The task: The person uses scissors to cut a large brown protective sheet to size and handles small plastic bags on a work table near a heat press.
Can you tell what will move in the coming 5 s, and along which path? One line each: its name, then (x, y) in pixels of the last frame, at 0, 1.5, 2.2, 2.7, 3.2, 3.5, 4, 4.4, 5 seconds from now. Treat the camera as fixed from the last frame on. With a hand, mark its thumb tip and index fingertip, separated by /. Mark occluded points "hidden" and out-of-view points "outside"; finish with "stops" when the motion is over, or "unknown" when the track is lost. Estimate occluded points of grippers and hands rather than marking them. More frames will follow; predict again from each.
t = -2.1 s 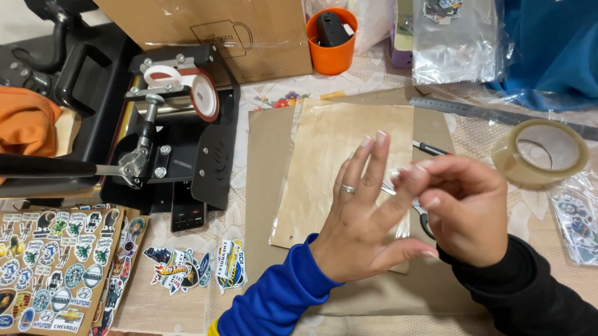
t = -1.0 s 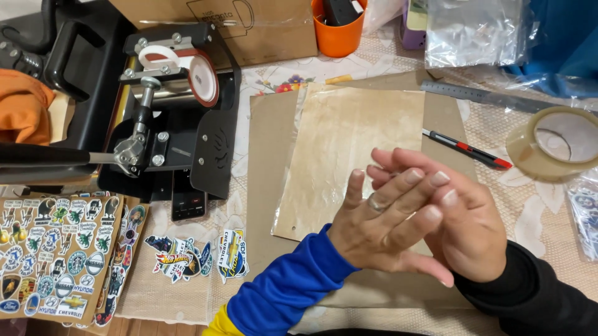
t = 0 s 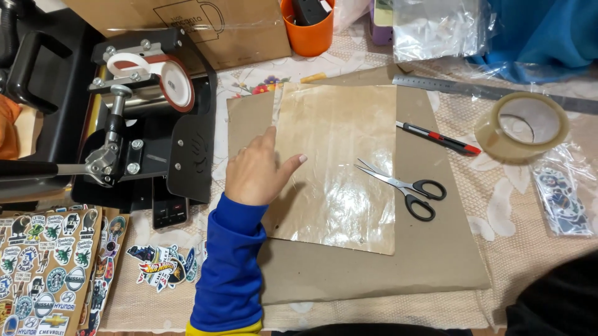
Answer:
glossy brown paper sheet: (331, 166) (302, 36) (264, 65) (262, 88) (231, 83) (227, 84) (216, 115) (203, 127) (214, 138)
black-handled scissors: (405, 188) (405, 188) (405, 188) (405, 188) (405, 188) (404, 191) (403, 196) (410, 185) (397, 252)
left hand: (303, 161)/(273, 134) (338, 253)/(328, 219) (268, 199)/(264, 189) (315, 217)/(301, 192) (312, 195)/(329, 206) (308, 199)/(323, 211) (296, 206)/(315, 216) (295, 205)/(311, 217) (302, 214)/(319, 228)
right hand: (485, 97)/(486, 70) (419, 5)/outside (370, 161)/(376, 133) (350, 167)/(348, 144) (354, 184)/(355, 170) (395, 181)/(394, 175) (416, 209)/(408, 189) (418, 208)/(413, 175) (373, 268)/(390, 257)

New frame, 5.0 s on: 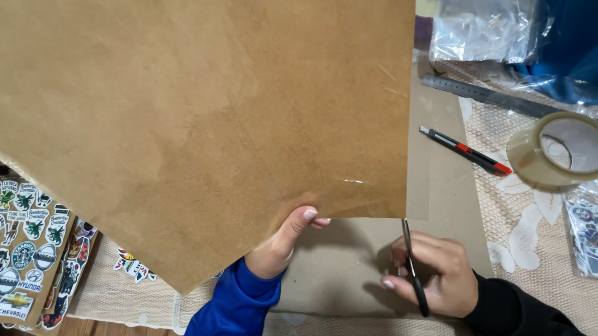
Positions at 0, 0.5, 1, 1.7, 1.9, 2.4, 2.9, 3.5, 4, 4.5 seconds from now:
glossy brown paper sheet: (220, 112) (233, 114) (237, 115) (236, 113) (236, 112) (235, 110) (233, 107) (231, 106) (230, 106) (231, 101)
black-handled scissors: (411, 264) (421, 251) (422, 250) (425, 246) (426, 246) (426, 248) (426, 247) (429, 251) (431, 253) (439, 257)
left hand: (310, 209)/(325, 226) (319, 213)/(333, 231) (323, 216)/(336, 233) (324, 216)/(337, 232) (325, 216)/(337, 232) (327, 215)/(337, 232) (327, 215)/(337, 232) (325, 216)/(337, 233) (326, 217)/(337, 234) (324, 220)/(337, 238)
right hand: (383, 279)/(402, 269) (390, 264)/(408, 267) (390, 263)/(407, 266) (389, 262)/(408, 266) (390, 262)/(408, 266) (389, 262)/(408, 265) (391, 261)/(407, 266) (392, 262)/(412, 269) (392, 266)/(413, 271) (395, 267)/(414, 267)

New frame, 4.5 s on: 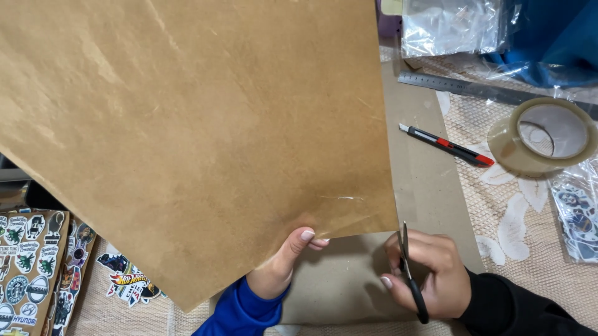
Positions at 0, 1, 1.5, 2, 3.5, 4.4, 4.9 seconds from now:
glossy brown paper sheet: (204, 119) (196, 119) (220, 120) (232, 122) (252, 124) (279, 121) (275, 116)
black-handled scissors: (406, 268) (400, 271) (412, 265) (418, 258) (425, 252) (440, 241) (440, 235)
left hand: (308, 230)/(324, 247) (303, 226)/(318, 245) (318, 235)/(332, 252) (322, 240)/(337, 257) (328, 241)/(340, 263) (340, 251)/(348, 272) (338, 251)/(347, 271)
right hand: (379, 273)/(399, 271) (372, 275)/(380, 256) (385, 272)/(394, 266) (390, 264)/(400, 264) (397, 263)/(405, 260) (403, 263)/(416, 245) (403, 262)/(412, 242)

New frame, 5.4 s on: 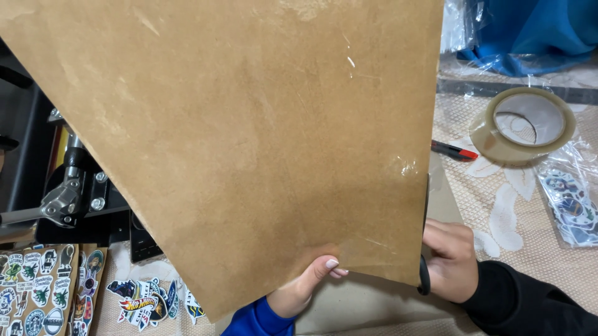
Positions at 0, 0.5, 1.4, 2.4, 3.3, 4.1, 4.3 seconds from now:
glossy brown paper sheet: (255, 131) (283, 133) (278, 131) (296, 139) (304, 140) (301, 143) (306, 147)
black-handled scissors: (424, 233) (443, 231) (444, 225) (453, 221) (460, 218) (456, 220) (460, 217)
left hand: (331, 258)/(342, 277) (339, 266)/(349, 288) (340, 268)/(350, 288) (339, 278)/(348, 299) (338, 286)/(345, 306) (338, 291)/(342, 310) (336, 293)/(342, 310)
right hand: (390, 261)/(397, 240) (406, 248)/(426, 246) (409, 241)/(424, 242) (414, 239)/(429, 237) (418, 237)/(432, 235) (418, 235)/(426, 227) (420, 237)/(429, 228)

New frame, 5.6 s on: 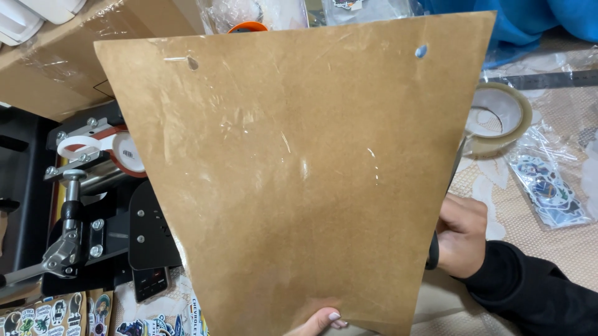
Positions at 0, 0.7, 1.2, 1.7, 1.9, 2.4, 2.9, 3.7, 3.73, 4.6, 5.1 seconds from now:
glossy brown paper sheet: (299, 177) (298, 181) (313, 186) (312, 186) (311, 186) (322, 189) (322, 189) (333, 192) (333, 192) (318, 191) (279, 154)
black-handled scissors: (446, 196) (436, 230) (462, 184) (447, 232) (446, 232) (484, 174) (485, 167) (521, 148) (522, 148) (499, 148) (451, 73)
left hand: (335, 311)/(341, 326) (333, 312)/(342, 327) (338, 316)/(343, 326) (339, 318)/(343, 326) (340, 317)/(343, 326) (339, 319)/(344, 328) (339, 318)/(343, 326) (340, 320)/(343, 327) (340, 320)/(343, 327) (337, 315)/(339, 330) (311, 284)/(321, 300)
right hand: (401, 230)/(426, 227) (402, 227)/(429, 227) (411, 219)/(435, 215) (413, 209)/(438, 218) (415, 204)/(435, 214) (425, 202)/(448, 211) (433, 198)/(457, 210) (449, 181)/(472, 197) (450, 181)/(472, 194) (433, 176)/(454, 181) (382, 137)/(406, 145)

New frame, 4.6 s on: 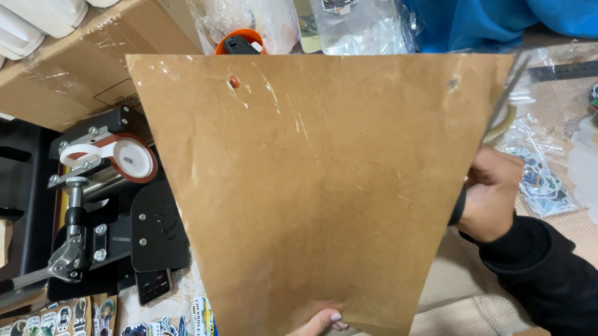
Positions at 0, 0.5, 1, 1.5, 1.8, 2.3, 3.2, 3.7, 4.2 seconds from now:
glossy brown paper sheet: (316, 190) (275, 155) (278, 157) (279, 164) (285, 163) (290, 166) (303, 163) (310, 166) (307, 168)
black-handled scissors: (484, 140) (431, 69) (428, 67) (429, 59) (430, 59) (426, 57) (443, 51) (461, 43) (456, 42)
left hand: (338, 312)/(340, 327) (311, 280)/(321, 296) (312, 285)/(320, 302) (316, 285)/(321, 303) (316, 286)/(321, 302) (319, 287)/(326, 303) (322, 286)/(328, 305) stops
right hand: (423, 169)/(443, 174) (371, 133)/(393, 139) (373, 116)/(384, 122) (374, 110)/(387, 115) (376, 109)/(390, 120) (368, 107)/(390, 123) (383, 110)/(415, 133) (396, 90)/(421, 113) (397, 88)/(422, 113)

